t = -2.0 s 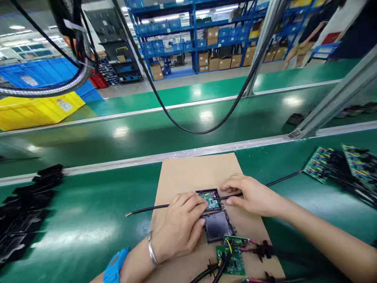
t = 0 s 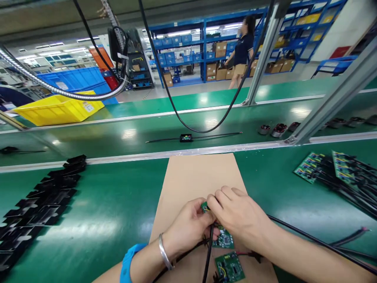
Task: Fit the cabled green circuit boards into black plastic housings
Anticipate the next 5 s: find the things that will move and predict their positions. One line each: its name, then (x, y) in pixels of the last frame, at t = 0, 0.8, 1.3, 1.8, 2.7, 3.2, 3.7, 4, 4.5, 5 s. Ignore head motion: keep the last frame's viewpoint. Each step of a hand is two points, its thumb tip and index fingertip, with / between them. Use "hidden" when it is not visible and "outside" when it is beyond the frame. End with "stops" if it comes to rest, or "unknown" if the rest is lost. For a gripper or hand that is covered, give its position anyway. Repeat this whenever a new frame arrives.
black plastic housing: hidden (213, 211) (211, 211) (211, 211) (206, 218) (215, 210) stops
cabled green circuit board: (207, 208) (213, 211) (210, 213) (210, 213) (206, 219) (216, 210) stops
left hand: (221, 210)/(216, 213) (197, 215)/(203, 214) (197, 207)/(201, 213) (202, 205)/(200, 218) (192, 217)/(198, 219) (215, 231)/(223, 215) (207, 222)/(218, 217) (208, 224)/(218, 218) (207, 226)/(223, 207) (208, 228)/(222, 208)
right hand: (219, 208)/(213, 207) (221, 206)/(216, 211) (216, 212)/(215, 213) (218, 210)/(216, 213) (209, 227)/(215, 229) (225, 223)/(216, 201) (227, 222)/(219, 200) (238, 206)/(236, 213) (231, 204)/(235, 212) (232, 206)/(231, 209)

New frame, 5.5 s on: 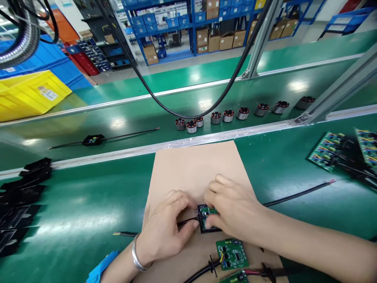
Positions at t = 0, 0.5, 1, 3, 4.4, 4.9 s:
black plastic housing: (210, 219) (220, 228) (222, 235) hidden (94, 114) (94, 114)
cabled green circuit board: (210, 217) (221, 230) (222, 236) hidden (94, 113) (94, 113)
black plastic housing: hidden hidden hidden hidden outside (211, 222)
left hand: (191, 220)/(195, 212) (193, 218)/(195, 222) (195, 219)/(196, 222) outside unknown
right hand: (208, 218)/(213, 210) (203, 224)/(204, 204) (198, 220)/(198, 213) unknown

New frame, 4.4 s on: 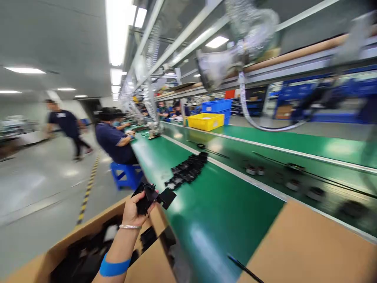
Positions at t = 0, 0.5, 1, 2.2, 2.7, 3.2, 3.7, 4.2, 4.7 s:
black plastic housing: (167, 197) outside outside outside outside outside outside outside outside
black plastic housing: (145, 200) (328, 260) (291, 238) (305, 267) (301, 233) (376, 278) (376, 275) stops
black plastic housing: (143, 194) (320, 244) (293, 226) (307, 245) (326, 243) (367, 249) stops
left hand: (149, 190)/(152, 186) (352, 250)/(360, 247) (324, 239)/(322, 233) (319, 261)/(331, 260) (346, 244)/(338, 246) outside outside outside outside

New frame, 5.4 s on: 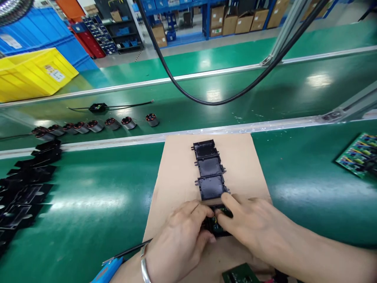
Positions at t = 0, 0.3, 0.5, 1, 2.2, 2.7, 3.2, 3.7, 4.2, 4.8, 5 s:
cabled green circuit board: (217, 222) (217, 221) (216, 221) (216, 221) (220, 226) (216, 225) (226, 220) (217, 224) stops
black plastic housing: (218, 223) (219, 223) (219, 224) (219, 224) (225, 228) (223, 226) (232, 222) (222, 225) (224, 223) (224, 224) (222, 226)
left hand: (203, 233)/(213, 217) (198, 223)/(205, 224) (204, 212)/(203, 229) (206, 213)/(208, 228) (209, 232)/(218, 221) (211, 234)/(215, 220) (207, 240)/(218, 226) (204, 230)/(213, 218) (210, 234)/(212, 202) (216, 237)/(220, 216) (210, 244)/(211, 219)
right hand: (231, 223)/(226, 223) (222, 221)/(227, 224) (222, 220)/(226, 226) (223, 223)/(222, 223) (224, 217)/(228, 222) (217, 219)/(221, 220) (240, 228)/(233, 218) (218, 217)/(223, 221) (216, 215)/(216, 212) (218, 216)/(220, 214) (217, 219)/(222, 218)

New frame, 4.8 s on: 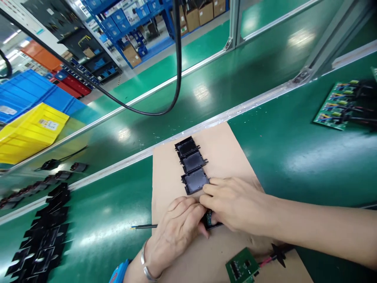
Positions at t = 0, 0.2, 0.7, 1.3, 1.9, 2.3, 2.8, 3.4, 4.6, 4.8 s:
cabled green circuit board: (210, 218) (210, 219) (209, 214) (208, 216) (207, 215) (218, 213) (219, 212) (217, 211) stops
black plastic housing: (210, 219) (210, 220) (210, 216) (209, 217) (208, 216) (219, 214) (219, 213) (218, 213) stops
left hand: (210, 232)/(209, 211) (196, 241)/(196, 217) (139, 243)/(152, 235) (128, 242)/(147, 234) (199, 226)/(205, 221) (212, 234)/(225, 223) (212, 233)/(226, 218) (221, 238)/(225, 222) (218, 234)/(226, 212) (219, 235)/(227, 213)
right hand: (210, 212)/(210, 209) (210, 214)/(214, 212) (218, 208)/(208, 211) (218, 208)/(209, 211) (213, 212)/(208, 209) (237, 218)/(210, 201) (241, 206)/(244, 216) (243, 212)/(227, 214) (243, 223)/(234, 216) (242, 224)/(233, 213)

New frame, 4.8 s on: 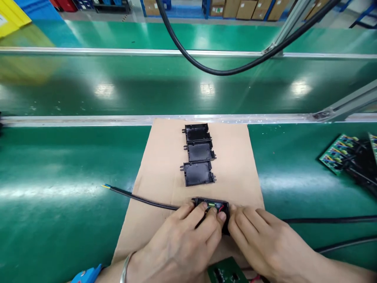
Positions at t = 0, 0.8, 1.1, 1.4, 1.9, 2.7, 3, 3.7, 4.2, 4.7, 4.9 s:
cabled green circuit board: (212, 213) (217, 215) (217, 217) (218, 223) (223, 223) (216, 225) (221, 232) (225, 216) (187, 78) stops
cabled green circuit board: (227, 273) (227, 273) (227, 273) (227, 273) (227, 273) (227, 273) (227, 273) (227, 273) (227, 273) (214, 233) (204, 217)
black plastic housing: (213, 215) (217, 217) (217, 219) (218, 225) (223, 224) (215, 226) (221, 233) (224, 216) (187, 80) stops
left hand: (216, 238)/(226, 216) (208, 235)/(227, 215) (211, 239)/(224, 213) (200, 235)/(225, 216) (207, 241)/(227, 221) (177, 218)/(183, 215) (180, 218)/(188, 216) (178, 198)/(186, 199) (190, 125)/(187, 114) (220, 250)/(205, 270) (211, 219)/(202, 225)
right hand: (240, 231)/(228, 216) (239, 227)/(234, 226) (237, 222)/(229, 217) (241, 215)/(232, 211) (244, 216)/(231, 218) (259, 214)/(252, 204) (259, 218)/(248, 216) (241, 201)/(230, 174) (250, 169)/(248, 157) (237, 235)/(234, 246) (226, 222)/(216, 218)

